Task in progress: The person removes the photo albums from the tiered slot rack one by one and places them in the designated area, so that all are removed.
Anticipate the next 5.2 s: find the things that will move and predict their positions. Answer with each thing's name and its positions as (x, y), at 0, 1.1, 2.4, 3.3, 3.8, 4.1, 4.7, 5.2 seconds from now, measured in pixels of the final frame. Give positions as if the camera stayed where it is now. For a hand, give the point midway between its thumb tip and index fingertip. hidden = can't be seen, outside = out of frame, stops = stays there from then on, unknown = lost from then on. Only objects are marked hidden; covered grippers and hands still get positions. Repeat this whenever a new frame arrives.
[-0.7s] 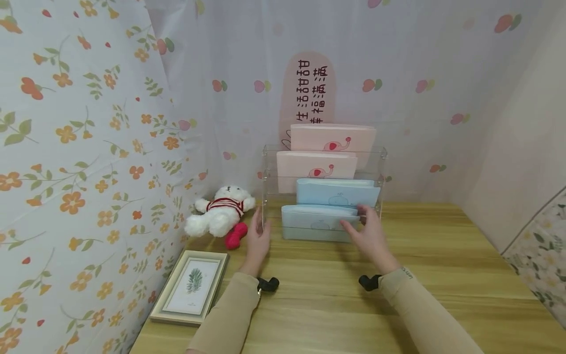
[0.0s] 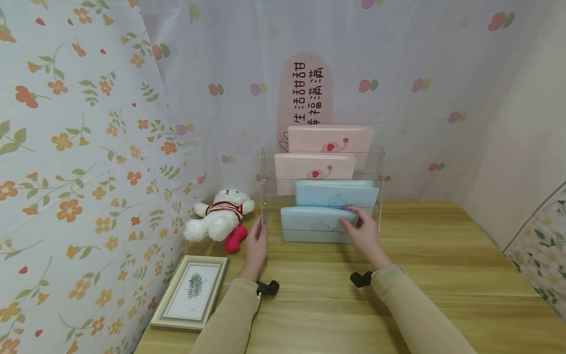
light blue elephant photo album: (318, 224) (314, 225) (397, 206) (419, 215) (399, 218) (396, 221) (395, 227) (394, 228)
right hand: (345, 214) (340, 216) (445, 221) (457, 233) (433, 226) (430, 229) (424, 237) (422, 237)

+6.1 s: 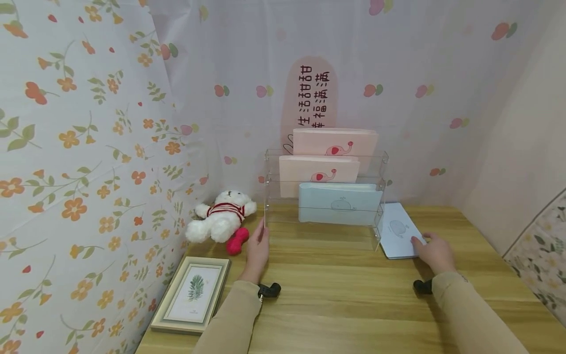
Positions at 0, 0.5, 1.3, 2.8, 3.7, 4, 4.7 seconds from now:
light blue elephant photo album: (340, 204) (340, 204) (336, 203) (335, 203) (369, 182) (398, 187) (432, 200)
right hand: (425, 237) (397, 197) (366, 187) (356, 193) (404, 180) (436, 190) (471, 209)

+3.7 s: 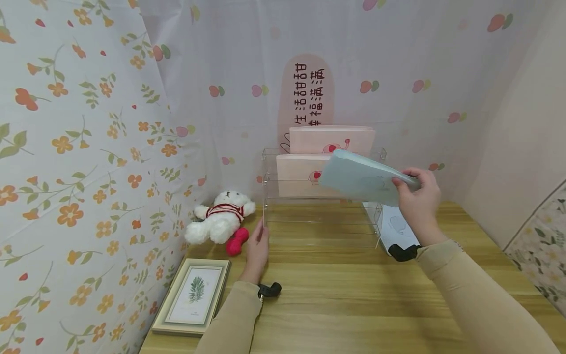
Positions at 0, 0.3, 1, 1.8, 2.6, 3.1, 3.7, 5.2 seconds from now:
light blue elephant photo album: (366, 179) (396, 183) (431, 196) (449, 211) (457, 228) (453, 229) (454, 237) (452, 239)
right hand: (402, 176) (435, 185) (470, 204) (486, 220) (493, 227) (489, 229) (490, 243) (475, 251)

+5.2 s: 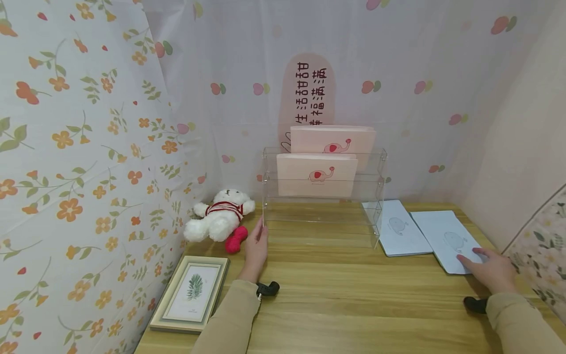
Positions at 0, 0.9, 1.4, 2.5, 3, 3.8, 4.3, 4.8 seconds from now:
pink elephant photo album: (317, 175) (317, 175) (317, 175) (315, 176) (315, 163) (325, 210) (321, 253) (327, 261)
right hand: (474, 253) (402, 188) (358, 162) (340, 162) (347, 155) (357, 196) (349, 235) (350, 242)

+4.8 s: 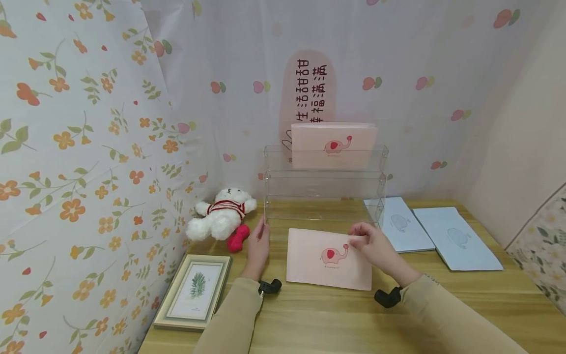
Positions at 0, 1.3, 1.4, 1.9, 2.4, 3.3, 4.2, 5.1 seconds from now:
pink elephant photo album: (329, 259) (322, 269) (320, 269) stops
right hand: (353, 240) (343, 252) (341, 253) (340, 254) (341, 252) (370, 174) (361, 128) (363, 133)

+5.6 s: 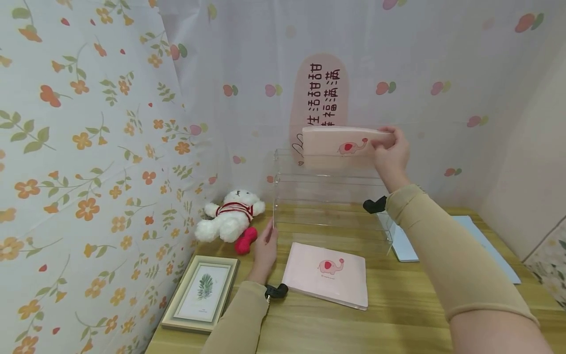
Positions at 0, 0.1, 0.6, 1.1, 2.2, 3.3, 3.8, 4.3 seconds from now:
pink elephant photo album: (345, 148) (348, 143) (352, 150) (334, 232) (332, 305) (335, 331) stops
right hand: (383, 136) (387, 133) (394, 135) (375, 212) (362, 283) (363, 315) (361, 319) (360, 320)

